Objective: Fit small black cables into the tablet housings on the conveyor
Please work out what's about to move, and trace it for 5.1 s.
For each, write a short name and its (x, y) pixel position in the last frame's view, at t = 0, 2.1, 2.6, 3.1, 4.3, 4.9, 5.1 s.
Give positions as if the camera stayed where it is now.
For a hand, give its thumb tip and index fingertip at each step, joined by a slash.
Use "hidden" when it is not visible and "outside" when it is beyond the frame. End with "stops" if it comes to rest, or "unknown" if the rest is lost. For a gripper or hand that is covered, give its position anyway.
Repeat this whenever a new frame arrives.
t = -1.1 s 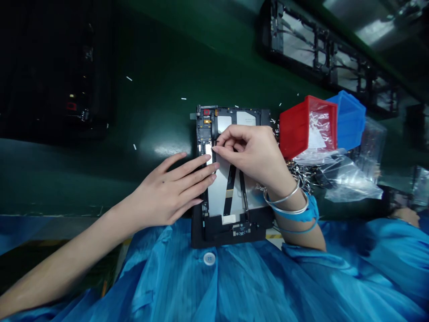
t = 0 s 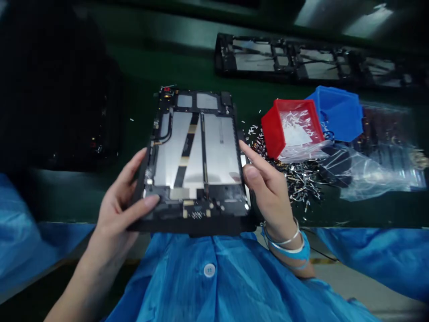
black tablet housing with silver panels: (196, 157) (150, 18) stops
black tablet housing with silver panels: hidden (225, 186) (212, 195) (213, 199) stops
small black cable: hidden hidden hidden hidden (296, 173) (344, 170) (342, 169)
left hand: (160, 192)/(149, 150) (175, 183)/(166, 156) (187, 185)/(177, 160) (222, 148)/(232, 100) (243, 174)/(259, 173) (262, 181)/(275, 172) (271, 171)/(297, 155)
right hand: (243, 168)/(238, 144) (253, 170)/(249, 154) (249, 184)/(246, 173) (289, 181)/(283, 183) (301, 175)/(295, 174) (351, 171)/(344, 175) (354, 170)/(345, 172)

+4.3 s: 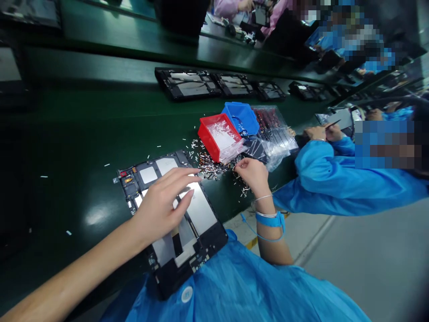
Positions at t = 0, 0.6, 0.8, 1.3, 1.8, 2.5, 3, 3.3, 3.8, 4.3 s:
black tablet housing with silver panels: (173, 224) (173, 224) (173, 224) (173, 224) (173, 224) (173, 224) (173, 224) (173, 224) (173, 224) (136, 228)
small black cable: (235, 167) (257, 156) (255, 156) (222, 174) (194, 160) (182, 153) (182, 154) (216, 125) (220, 179) (209, 214)
left hand: (191, 190)/(204, 184) (215, 185)/(222, 173) (218, 174)/(230, 155) (216, 148)/(216, 170) (201, 163)/(196, 169) (183, 155)/(184, 141) (181, 161)/(181, 129) (182, 154)/(171, 128) (108, 223)/(88, 194) outside
right hand: (239, 168)/(236, 169) (259, 156)/(258, 159) (260, 155)/(258, 157) (230, 174)/(226, 177) (199, 159)/(194, 161) (190, 149)/(184, 151) (183, 155)/(178, 160) (217, 132)/(209, 125) (215, 182)/(221, 192) (206, 205)/(215, 210)

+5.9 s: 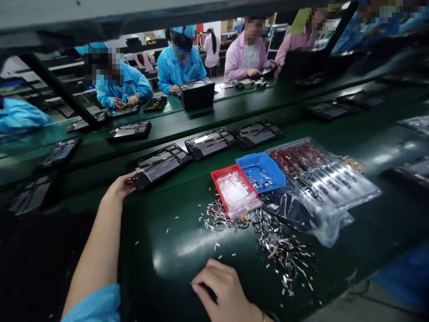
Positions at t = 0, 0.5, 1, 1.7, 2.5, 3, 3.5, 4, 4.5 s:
black tablet housing with silver panels: (160, 165) (190, 142) (203, 145) (151, 212) (181, 262) stops
black tablet housing with silver panels: (211, 143) (211, 143) (178, 172) (119, 221) (162, 244) stops
small black cable: (193, 284) hidden hidden (206, 273) (140, 273) (144, 271) (148, 267) (150, 265) (151, 264)
left hand: (127, 160)/(131, 161) (167, 142)/(168, 144) (187, 144)/(186, 147) (121, 248)/(121, 243) outside (135, 316)/(142, 291) (138, 315)/(140, 291) (142, 320)/(146, 285) (145, 317)/(150, 281)
right hand: (197, 280)/(195, 290) (198, 299)/(200, 303) (205, 295)/(195, 303) (210, 269)/(204, 278) (139, 275)/(139, 268) (143, 267)/(142, 266) (143, 257)/(149, 255) (150, 254)/(151, 254) (152, 251)/(153, 253)

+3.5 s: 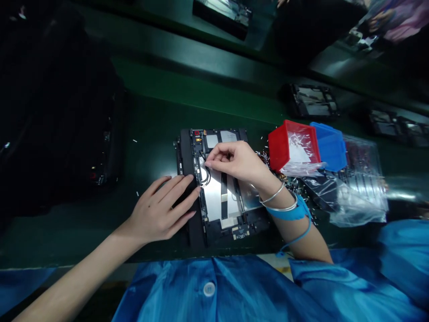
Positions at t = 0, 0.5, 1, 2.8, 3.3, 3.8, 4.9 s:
black tablet housing with silver panels: (221, 185) (221, 185) (221, 185) hidden (143, 35) stops
small black cable: hidden hidden hidden (313, 212) (319, 205) (301, 204) (266, 165)
left hand: (191, 207)/(199, 191) (195, 211)/(203, 188) (199, 211)/(205, 187) unknown
right hand: (205, 164)/(207, 165) (209, 165)/(211, 166) (210, 163)/(210, 165) (316, 214)/(304, 211) (325, 210)/(318, 209) (308, 209)/(301, 211) (283, 168)/(272, 166)

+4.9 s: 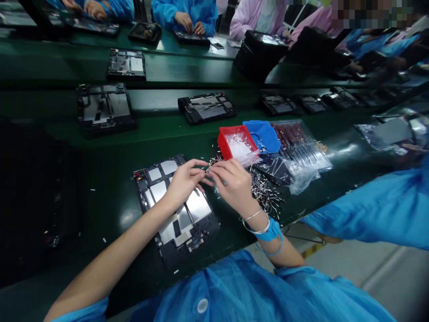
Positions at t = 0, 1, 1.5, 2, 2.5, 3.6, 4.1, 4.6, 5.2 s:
black tablet housing with silver panels: (208, 107) (208, 107) (196, 101) (184, 95) (177, 212) (191, 215) stops
small black cable: (206, 171) (214, 171) (196, 203) (200, 190) (227, 166) (190, 209) stops
left hand: (208, 173)/(209, 166) (190, 139)/(186, 130) unknown
right hand: (216, 169)/(210, 170) (229, 164)/(222, 165) (233, 168)/(224, 173) (232, 167)/(225, 171) (237, 161)/(235, 162) (154, 218)/(156, 214) (154, 215)/(157, 216) (158, 211)/(159, 212) (159, 208)/(160, 211)

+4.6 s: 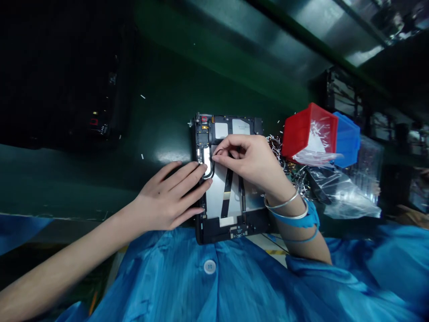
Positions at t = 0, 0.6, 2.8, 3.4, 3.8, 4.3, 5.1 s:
small black cable: (212, 170) (212, 169) outside stops
small black cable: hidden hidden (359, 181) (295, 167) (288, 166) (282, 167) (274, 163)
right hand: (214, 157)/(214, 158) (213, 155)/(214, 158) (362, 181)/(360, 183) (307, 168)/(309, 166) (298, 170)/(289, 167) (294, 166)/(284, 169) (292, 164)/(282, 164)

